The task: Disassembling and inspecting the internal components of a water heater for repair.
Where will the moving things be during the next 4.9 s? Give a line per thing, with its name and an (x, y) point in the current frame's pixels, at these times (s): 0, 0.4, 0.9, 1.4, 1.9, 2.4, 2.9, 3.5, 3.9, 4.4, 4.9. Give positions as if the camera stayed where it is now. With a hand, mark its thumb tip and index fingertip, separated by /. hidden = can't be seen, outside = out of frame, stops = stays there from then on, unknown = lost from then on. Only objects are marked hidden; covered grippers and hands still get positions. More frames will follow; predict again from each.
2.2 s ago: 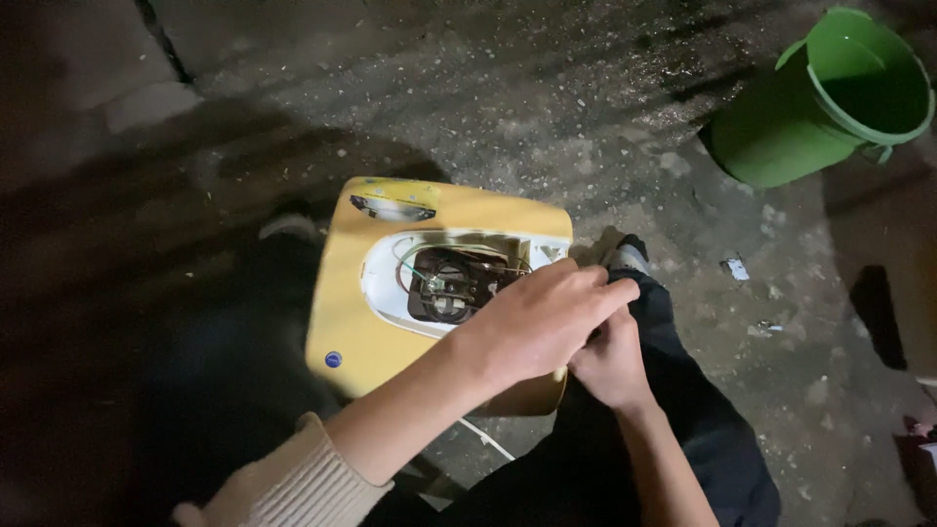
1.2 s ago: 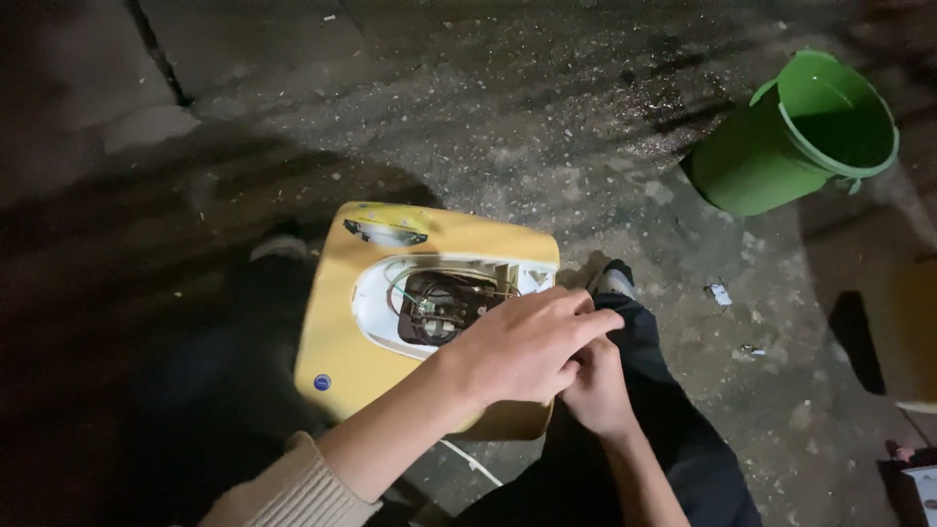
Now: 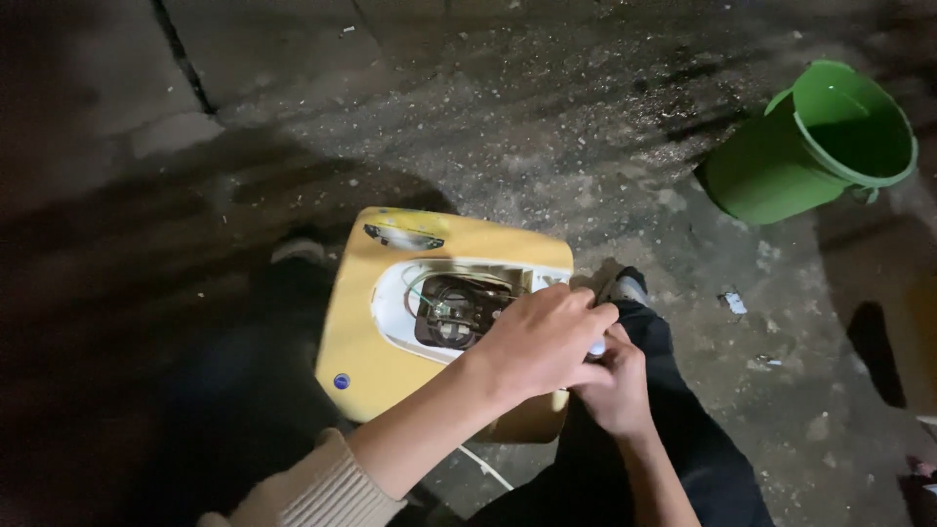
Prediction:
screwdriver with black and orange handle: (594, 348) (591, 350) (593, 346) (594, 342) (592, 345) (591, 356) (572, 346) hidden hidden hidden hidden
left hand: (596, 372)/(598, 328) (588, 366)/(596, 343) (604, 374)/(586, 330) (584, 360)/(586, 331) (576, 354)/(582, 334) (586, 368)/(608, 343) (565, 351)/(598, 340) (551, 321)/(587, 310) (576, 347)/(556, 328) (583, 347)/(577, 323) (572, 334)/(577, 311)
right hand: (558, 371)/(567, 344) (550, 372)/(558, 355) (553, 372)/(563, 358) (558, 366)/(567, 340) (556, 377)/(556, 354) (557, 378)/(565, 366) (602, 370)/(574, 352) (600, 365)/(593, 342) (585, 362)/(587, 353) (586, 359)/(583, 353) (576, 367)/(570, 356)

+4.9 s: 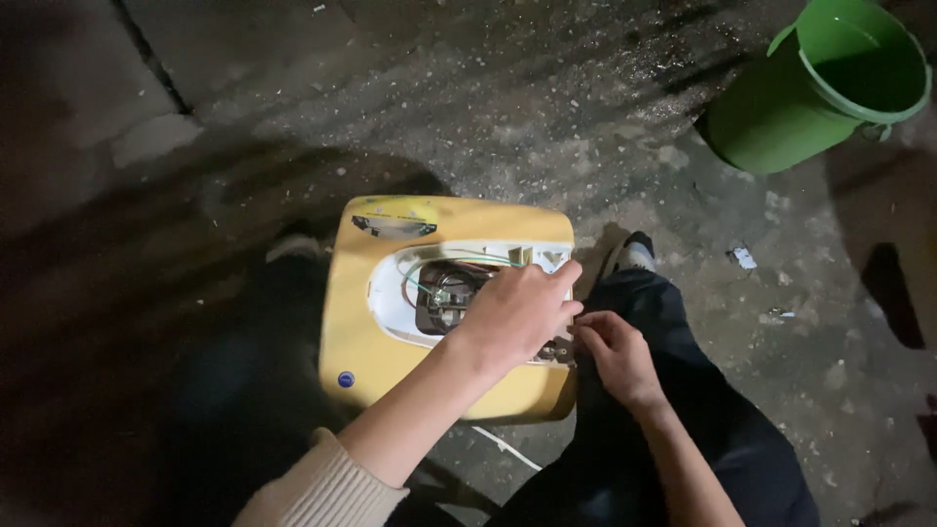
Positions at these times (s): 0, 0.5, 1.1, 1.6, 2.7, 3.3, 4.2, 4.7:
screwdriver with black and orange handle: hidden hidden hidden (568, 311) (576, 288) (599, 304) (576, 308) (559, 310)
left hand: (571, 301)/(575, 277) (562, 294)/(566, 278) (558, 305)/(569, 287) (550, 308)/(592, 274) (591, 285)/(575, 273) (589, 311)/(604, 300) (584, 321)/(570, 313) (555, 320)/(563, 312)
right hand: (579, 333)/(573, 322) (568, 337)/(567, 332) (558, 346)/(554, 341) (553, 340)/(553, 333) (555, 327)/(553, 313) (554, 332)/(548, 325) stops

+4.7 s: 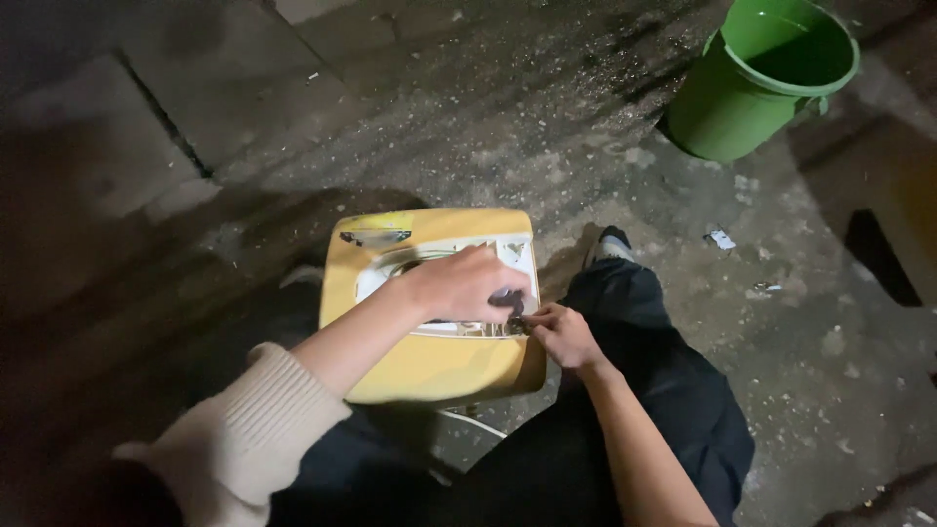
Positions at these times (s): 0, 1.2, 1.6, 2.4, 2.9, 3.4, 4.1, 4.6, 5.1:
left hand: (506, 310)/(515, 303) (547, 290)/(557, 264) (559, 298)/(557, 273) (557, 285)/(560, 276) (553, 293)/(559, 282) (554, 295)/(562, 285) (553, 275)/(549, 266) (555, 274)/(560, 274) (546, 270)/(552, 273)
right hand: (536, 333)/(524, 328) (525, 319)/(536, 303) (515, 315)/(531, 278) (523, 315)/(537, 279) (520, 315)/(536, 282) (517, 317)/(532, 286) (512, 316)/(527, 290) (512, 320)/(526, 296) (507, 318)/(523, 297)

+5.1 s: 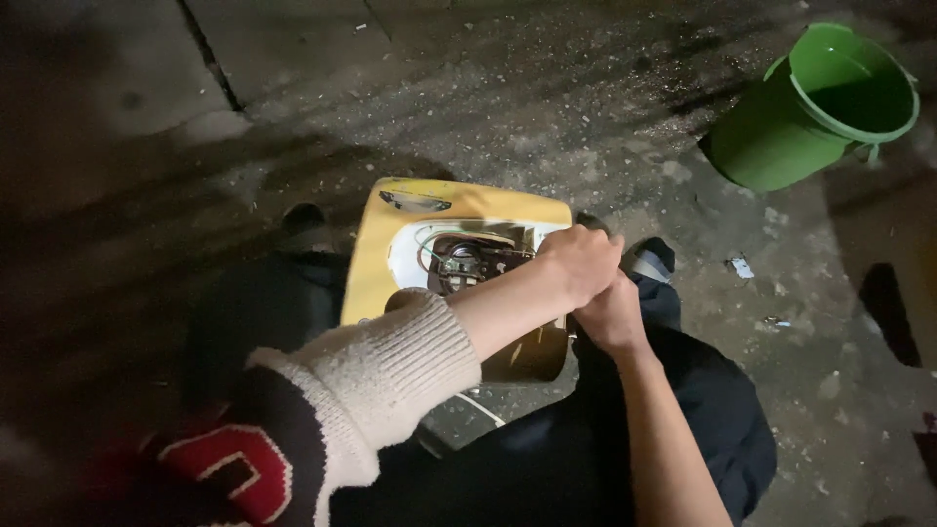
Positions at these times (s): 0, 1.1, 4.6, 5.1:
beige Ariston cover panel with dial: hidden hidden (681, 463) (641, 446)
left hand: (600, 262)/(604, 266) (588, 275)/(576, 278) unknown
right hand: (556, 304)/(573, 286) (611, 336)/(625, 325) outside unknown

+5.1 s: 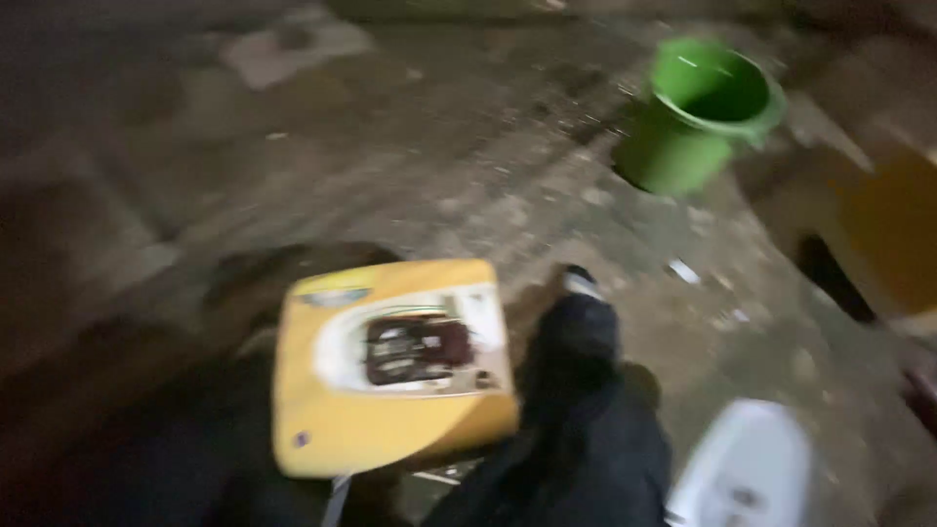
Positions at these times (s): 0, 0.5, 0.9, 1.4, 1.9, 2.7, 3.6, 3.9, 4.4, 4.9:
screwdriver with black and orange handle: hidden (338, 440) (240, 421) (312, 315) (305, 319) (310, 326) (310, 326) (305, 327) (304, 328) (307, 318)
beige Ariston cover panel with dial: (610, 450) (552, 441) (422, 419) (441, 351) (428, 342) (422, 350) (410, 348) (406, 346) (406, 351) (407, 340)

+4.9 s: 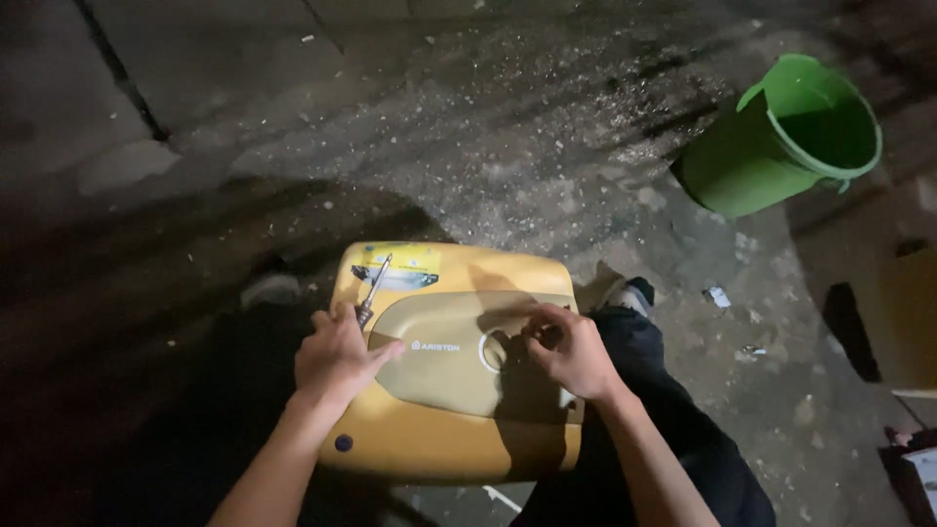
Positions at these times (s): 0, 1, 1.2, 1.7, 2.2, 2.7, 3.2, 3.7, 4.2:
screwdriver with black and orange handle: (366, 306) (356, 307) (360, 308) (365, 312) (487, 366) (561, 393) (558, 398) (499, 360) (438, 322)
beige Ariston cover panel with dial: (476, 353) (476, 348) (478, 346) (485, 351) (491, 337) (494, 326) (496, 335) (511, 341) (496, 352)
left hand: (398, 349)/(349, 324) (401, 344)/(347, 319) (403, 345)/(350, 317) (412, 354)/(348, 320) (484, 406)/(469, 363) (555, 400)/(541, 395) (551, 402)/(543, 394) (488, 388)/(485, 351) (427, 362)/(421, 336)
right hand: (529, 350)/(524, 333) (588, 415)/(592, 400) (581, 411)/(584, 395) (573, 408)/(580, 385) (570, 397)/(583, 375) (565, 401)/(584, 372) (573, 416)/(588, 379) (574, 420)/(587, 378) (592, 376)/(583, 368)

